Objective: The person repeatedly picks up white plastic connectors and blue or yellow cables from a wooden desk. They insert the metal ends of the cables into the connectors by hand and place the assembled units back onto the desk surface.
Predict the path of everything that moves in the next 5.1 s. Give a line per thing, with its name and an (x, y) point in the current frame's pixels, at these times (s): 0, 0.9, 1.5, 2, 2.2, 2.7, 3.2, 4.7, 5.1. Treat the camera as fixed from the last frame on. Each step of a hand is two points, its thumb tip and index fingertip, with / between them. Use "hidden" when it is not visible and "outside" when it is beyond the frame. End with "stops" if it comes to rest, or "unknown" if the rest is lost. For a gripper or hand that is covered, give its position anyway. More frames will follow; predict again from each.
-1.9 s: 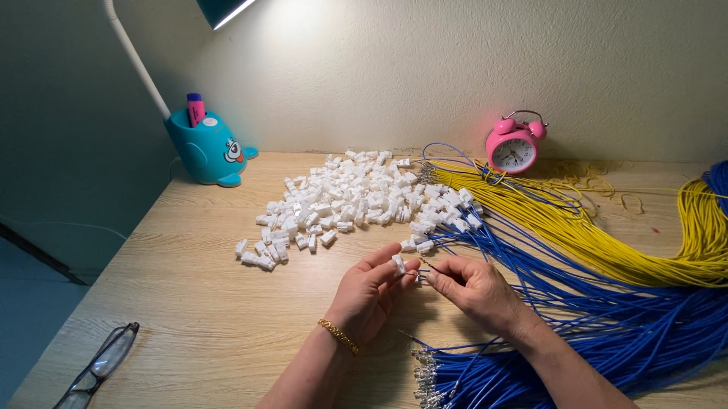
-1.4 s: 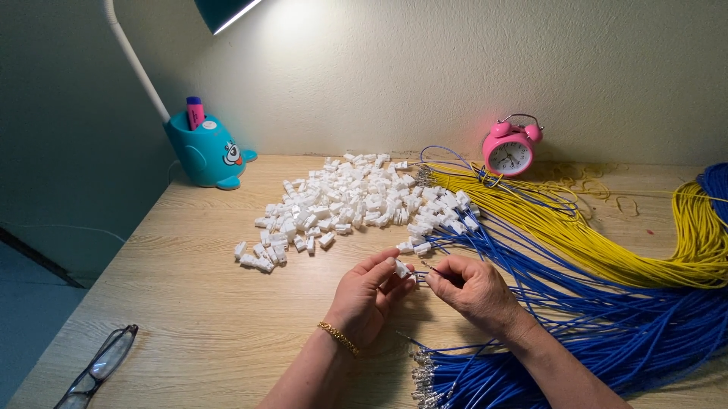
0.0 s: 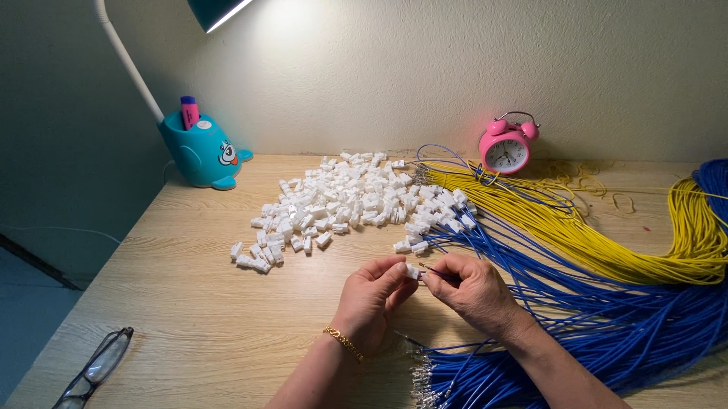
white plastic connector: (412, 272) (401, 266) (396, 269) (410, 274) (416, 276) (414, 268) stops
blue cable with metal ends: (431, 270) (426, 269) (419, 270) (417, 277) (423, 269) (427, 260) (424, 268) stops
left hand: (405, 267)/(404, 262) (381, 248)/(382, 246) (358, 239)/(396, 241) (376, 244)/(418, 247) (398, 263)/(412, 247) (412, 271)/(415, 260) (402, 271)/(401, 258) (408, 273)/(402, 259) (408, 273)/(403, 259)
right hand: (425, 279)/(432, 286) (428, 269)/(426, 261) (419, 277)/(418, 277) (416, 286)/(409, 270) (419, 278)/(414, 270) (427, 270)/(424, 258) (431, 266)/(429, 271) (424, 271)/(426, 278) (425, 271)/(427, 276)

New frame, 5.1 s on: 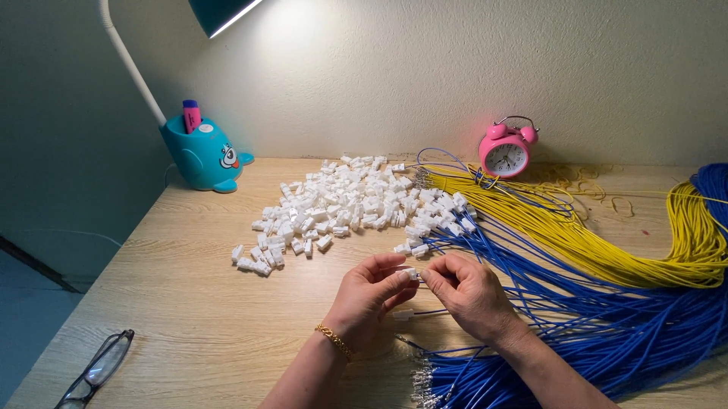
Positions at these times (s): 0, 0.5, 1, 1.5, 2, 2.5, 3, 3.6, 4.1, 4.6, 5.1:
bundle of blue cables with white connectors: (520, 262) (520, 262) (520, 262) (520, 262) (520, 262) (520, 264) (500, 243) (511, 263) stops
handful of white plastic connectors: (263, 252) (263, 252) (263, 252) (263, 252) (263, 252) (263, 252) (263, 252) (256, 249) (303, 233) (338, 272) (312, 285)
small bunch of blue cables with metal ends: hidden hidden hidden hidden hidden hidden hidden hidden hidden (454, 376) (469, 332)
left hand: (408, 275)/(403, 262) (408, 274)/(403, 261) (408, 275)/(403, 263) (392, 261)/(385, 242) (378, 258)/(375, 243) (379, 259)/(377, 244) (381, 258)/(382, 246) (313, 235)/(295, 210) (329, 245)/(308, 216) (359, 298)/(343, 255) (368, 275)/(371, 243)
right hand: (424, 274)/(427, 278) (424, 273)/(425, 277) (423, 274)/(422, 279) (439, 269)/(445, 245) (452, 286)/(463, 241) (462, 295)/(489, 241) (480, 232)/(477, 220) (467, 278)/(463, 242) (468, 363)/(456, 361) (456, 393)/(448, 370) (466, 338)/(472, 343)

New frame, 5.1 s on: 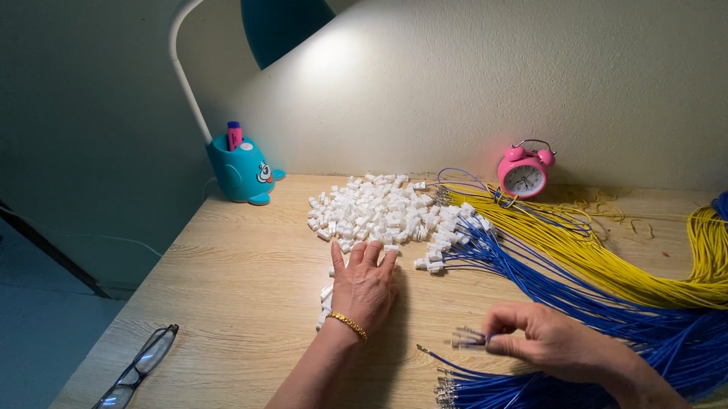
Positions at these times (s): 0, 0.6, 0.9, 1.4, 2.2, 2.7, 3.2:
small bunch of blue cables with metal ends: (489, 340) (466, 269) (470, 270) (463, 280) (462, 284) (461, 283) (478, 270)
left hand: (391, 285)/(394, 254) (394, 275)/(391, 272) (411, 272)/(418, 274) (437, 280)/(438, 282) (434, 284)/(431, 287) stops
right hand: (486, 346)/(492, 350) (450, 276)/(453, 285) (456, 276)/(456, 283) (451, 286)/(458, 296) (448, 289)/(455, 297) (447, 289)/(450, 293) (462, 266)/(470, 280)

